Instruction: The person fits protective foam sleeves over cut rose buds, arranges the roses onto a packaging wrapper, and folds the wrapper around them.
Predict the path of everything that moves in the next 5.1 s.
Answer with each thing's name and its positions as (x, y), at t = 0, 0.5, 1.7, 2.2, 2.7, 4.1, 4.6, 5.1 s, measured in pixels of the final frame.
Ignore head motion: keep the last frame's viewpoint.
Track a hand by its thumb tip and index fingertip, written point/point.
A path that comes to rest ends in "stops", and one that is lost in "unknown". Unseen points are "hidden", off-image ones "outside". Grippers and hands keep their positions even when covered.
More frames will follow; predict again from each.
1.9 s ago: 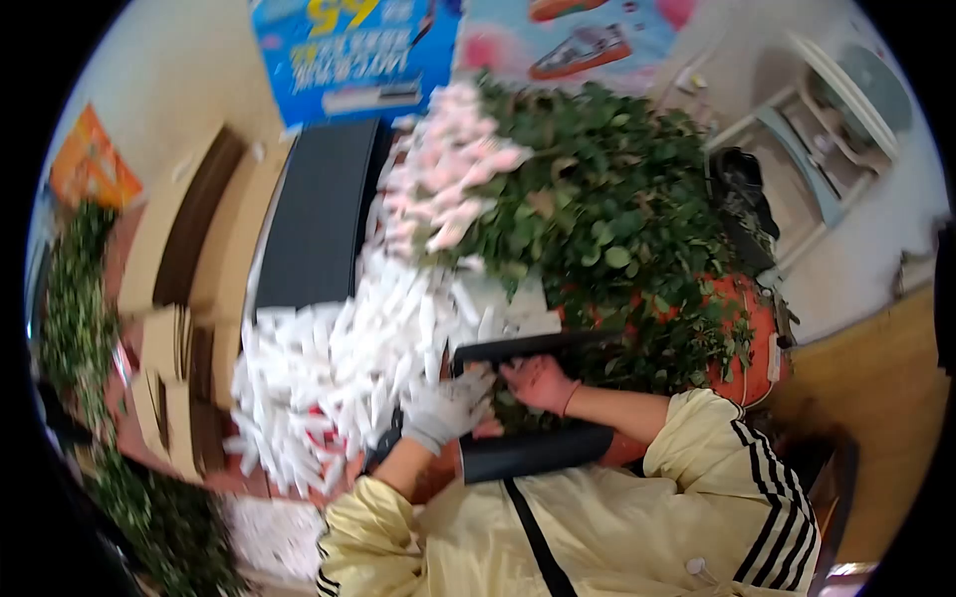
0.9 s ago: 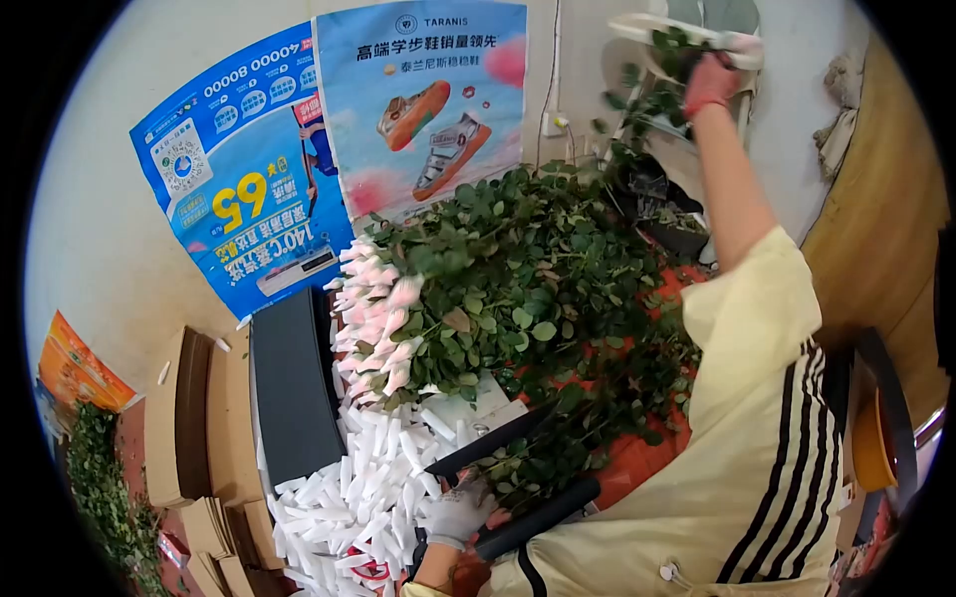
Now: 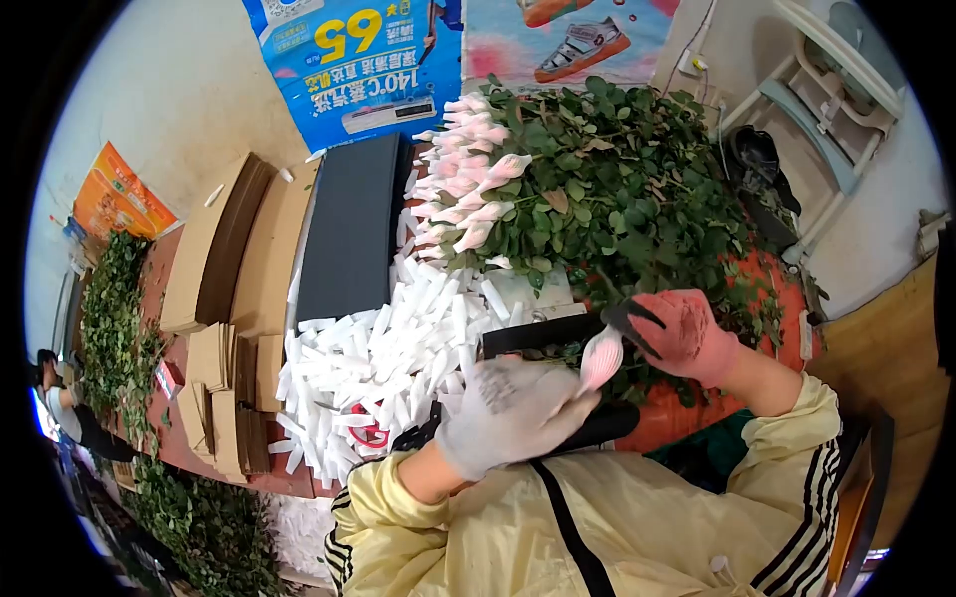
pink rose with leafy stem: (609, 334) (731, 298) (854, 403) (705, 447) hidden hidden hidden hidden
pink rose with leafy stem: hidden hidden hidden hidden hidden (711, 316) (777, 289) (805, 312)
left hand: (583, 394)/(563, 392) (368, 346)/(360, 347) (578, 433)/(581, 411) (578, 431)/(576, 412) (583, 433)/(585, 408) (724, 382)/(747, 318) (527, 431)/(519, 409) (332, 361)/(312, 348)
right hand: (644, 335)/(624, 315) (716, 304)/(730, 271) unknown

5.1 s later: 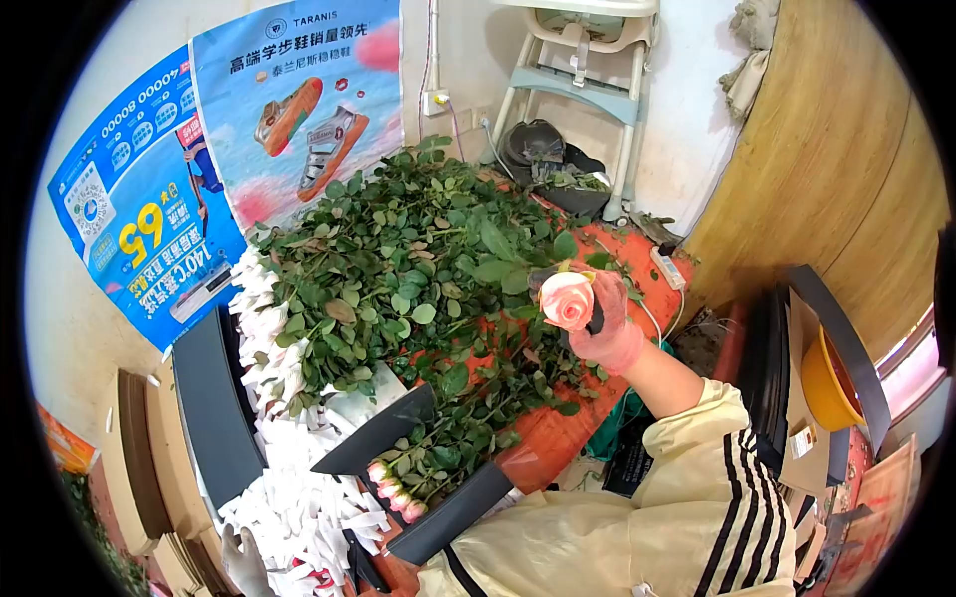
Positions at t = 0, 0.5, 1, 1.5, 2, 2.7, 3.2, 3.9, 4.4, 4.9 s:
pink rose with leafy stem: (565, 296) (573, 324) (545, 392) (552, 398) (749, 193) (640, 410) hidden hidden hidden hidden
pink rose with leafy stem: hidden hidden hidden hidden hidden hidden hidden (282, 298) (471, 45) (382, 333)
white foam net sleeve: hidden hidden hidden hidden hidden hidden hidden hidden outside (293, 428)
left hand: (242, 532)/(227, 527) (251, 510)/(236, 499) (547, 438)/(538, 355) (561, 426)/(563, 374) (370, 429)/(353, 367) (355, 449)/(355, 416) (323, 495)/(326, 456) (306, 572)/(304, 541) (318, 532)/(299, 509) (319, 451)/(287, 438)
right hand: (561, 311)/(577, 267) (545, 332)/(562, 287) (541, 367)/(521, 329) (537, 373)/(515, 340) (859, 194)/(856, 161) (665, 420)/(643, 410) (612, 513)/(616, 508) (294, 306)/(294, 303) (500, 3)/outside (407, 313)/(369, 304)

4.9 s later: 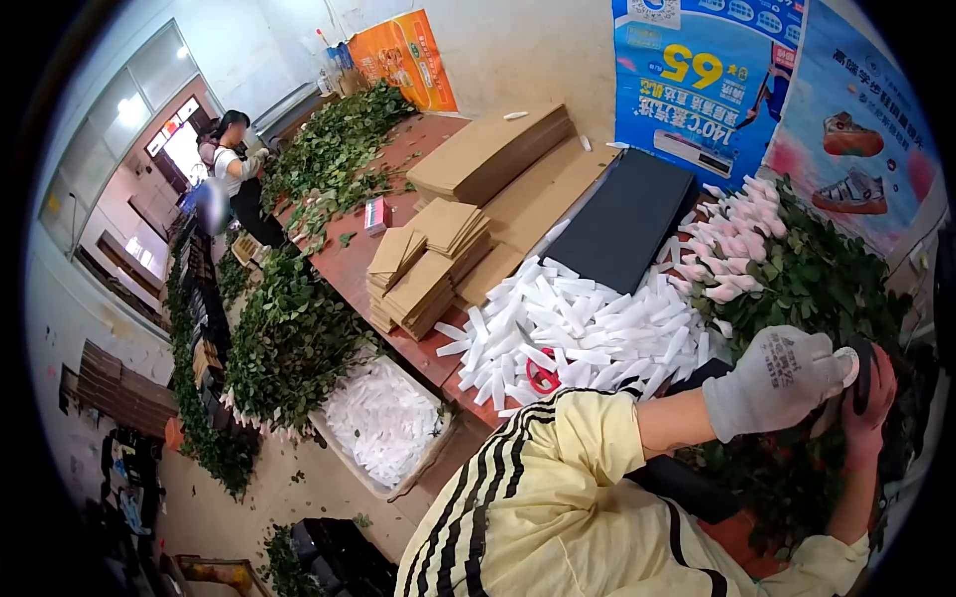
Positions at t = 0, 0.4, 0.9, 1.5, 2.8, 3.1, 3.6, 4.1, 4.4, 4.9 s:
pink rose with leafy stem: (845, 373) (870, 368) (862, 398) (837, 390) (829, 397) hidden (708, 426) (689, 405) stops
left hand: (828, 389)/(840, 365) (636, 303)/(636, 280) (861, 418)/(888, 372) (820, 401)/(845, 375) (818, 355)/(816, 334) (701, 419)/(713, 401) (686, 442)/(688, 410) (676, 455)/(681, 423) stops
right hand: (859, 383)/(868, 356) (868, 381)/(889, 345) (843, 404)/(871, 377) (833, 407)/(853, 373) (837, 408)/(860, 388) unknown

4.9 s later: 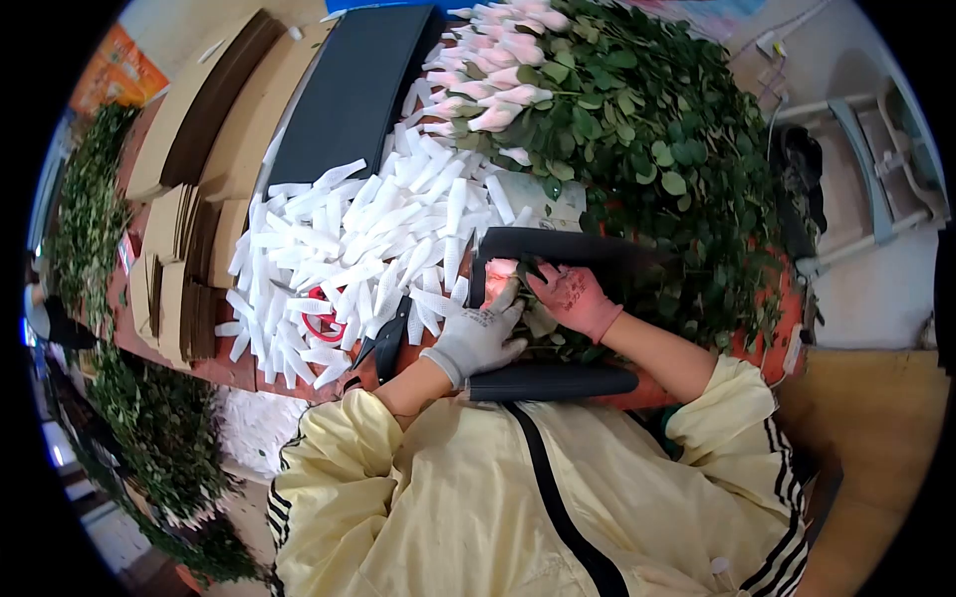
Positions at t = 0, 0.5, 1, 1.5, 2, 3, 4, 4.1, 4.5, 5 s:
bunch of pink roses: (547, 331) (531, 323) (528, 322) (528, 321) (529, 320) (529, 310) stops
left hand: (515, 340)/(512, 305) (494, 324)/(495, 310) (483, 321)/(491, 308) (495, 333)/(493, 307) (499, 337)/(498, 309) (490, 354)/(509, 355) (474, 330)/(476, 318) (465, 324)/(467, 312) (490, 339)/(495, 329) (499, 342)/(510, 334)
right hand: (543, 285)/(527, 267) (530, 309)/(532, 287) (526, 306)/(529, 288) (531, 333)/(538, 318) (533, 351)/(537, 330) (530, 357)/(537, 342) (539, 340)/(544, 322) (543, 348)/(548, 334) (532, 360)/(535, 341) (536, 330)/(538, 309)

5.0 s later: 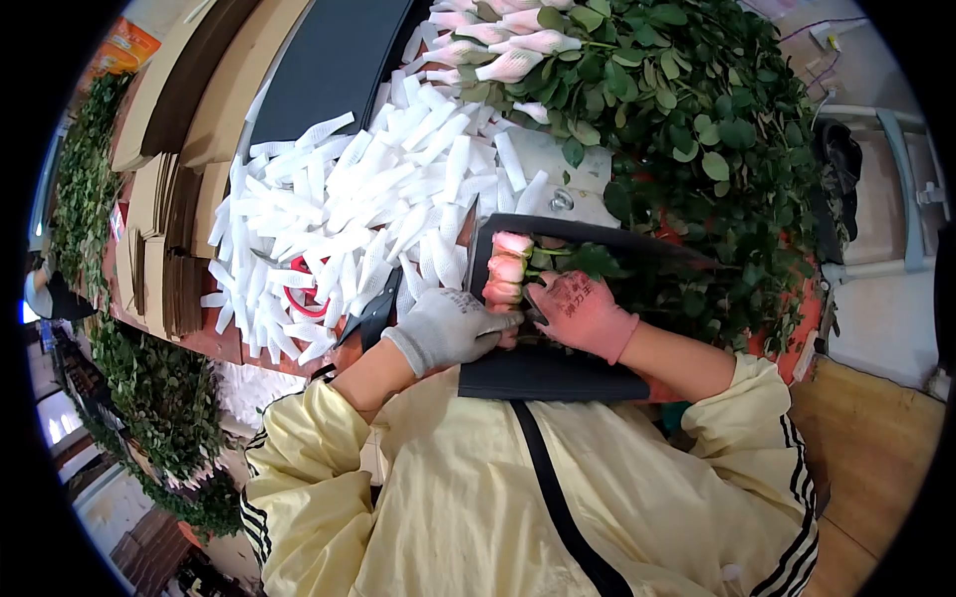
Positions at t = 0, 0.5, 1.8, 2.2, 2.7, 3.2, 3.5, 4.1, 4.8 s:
bunch of pink roses: (533, 296) (536, 299) (545, 310) (543, 308) (558, 305) (558, 305) hidden hidden hidden
black corrugated wrapper sheet: (329, 63) (329, 63) (329, 63) (329, 63) (345, 14) outside (703, 204) (712, 289) (664, 213)
left hand: (497, 333)/(511, 323) (497, 323)/(510, 306) (508, 277)/(515, 266) (510, 277)/(510, 268) (341, 133)/(341, 93) outside (586, 417)/(632, 392) (593, 415)/(632, 406) (488, 304)/(505, 307)
right hand: (541, 320)/(546, 297) (541, 307)/(546, 277) (547, 260)/(541, 241) (550, 277)/(544, 252) (575, 340)/(565, 312) (651, 373)/(640, 316) (855, 273)/(777, 201) (754, 318)/(725, 289) (713, 272)/(729, 226)

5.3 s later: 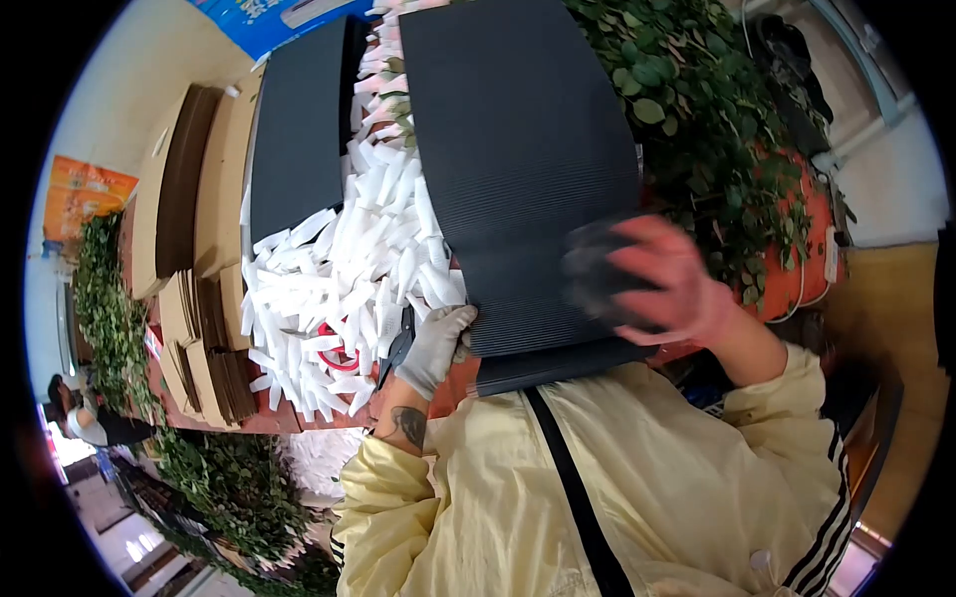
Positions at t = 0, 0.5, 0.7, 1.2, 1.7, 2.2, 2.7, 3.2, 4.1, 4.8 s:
black corrugated wrapper sheet: (526, 187) (534, 168) (542, 185) (537, 181) (538, 190) (529, 188) (530, 185) (532, 187) (534, 191) (538, 194)
small brown cardboard piece: hidden hidden (166, 389) (165, 371) (128, 357) (529, 274) (535, 290) (521, 298) (506, 305) (510, 304)
left hand: (473, 308)/(475, 326) (475, 334)/(462, 329) (255, 317)/(229, 316) (195, 380)/(171, 388) (157, 394)/(151, 386) (494, 337)/(495, 310) (479, 293)/(452, 256) (483, 296)/(454, 259) (490, 302)/(447, 259) (407, 372)/(425, 350)
right hand: (606, 306)/(583, 256) (530, 334)/(506, 297) (532, 333)/(510, 299) (534, 332)/(514, 296) (532, 334)/(509, 294) (536, 278)/(513, 246) (545, 277)/(527, 253) (539, 271)/(546, 274) (516, 296)/(505, 273) (536, 309)/(518, 288)

